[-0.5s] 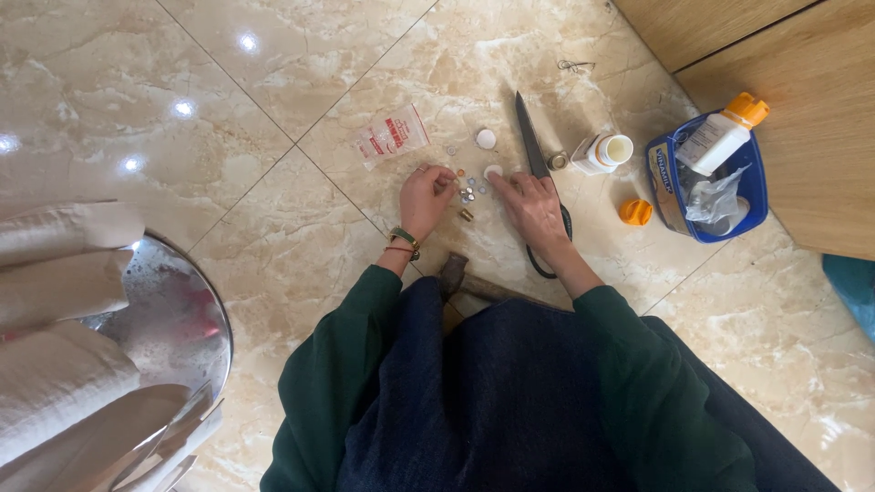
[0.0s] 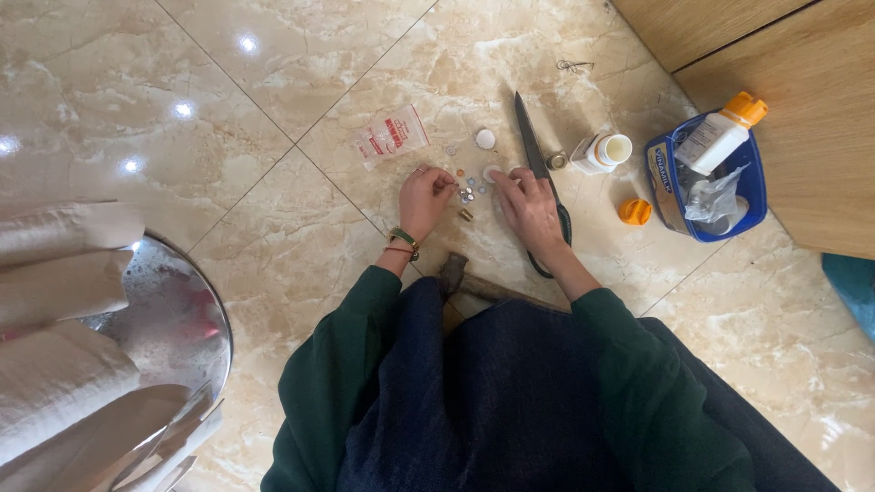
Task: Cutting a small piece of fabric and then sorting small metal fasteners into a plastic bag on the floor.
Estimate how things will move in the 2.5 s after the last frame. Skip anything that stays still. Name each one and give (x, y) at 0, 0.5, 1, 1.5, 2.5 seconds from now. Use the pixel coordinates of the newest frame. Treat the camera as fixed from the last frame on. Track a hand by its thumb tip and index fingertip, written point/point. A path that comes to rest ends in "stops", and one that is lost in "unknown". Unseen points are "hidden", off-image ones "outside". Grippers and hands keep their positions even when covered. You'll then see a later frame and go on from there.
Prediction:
small silver metal fastener: (457, 184) (487, 189) (490, 176) stops
small brass cylinder: (466, 215) (466, 215) (466, 215) (466, 215) (490, 217)
left hand: (454, 190)/(451, 186) (486, 192)/(483, 189) (484, 180)/(485, 174) (483, 182)/(483, 176) (463, 174)/(464, 169)
right hand: (501, 187)/(491, 172) (490, 194)/(487, 185) (494, 184)/(493, 171) (506, 183)/(506, 170) (486, 221)/(482, 213)

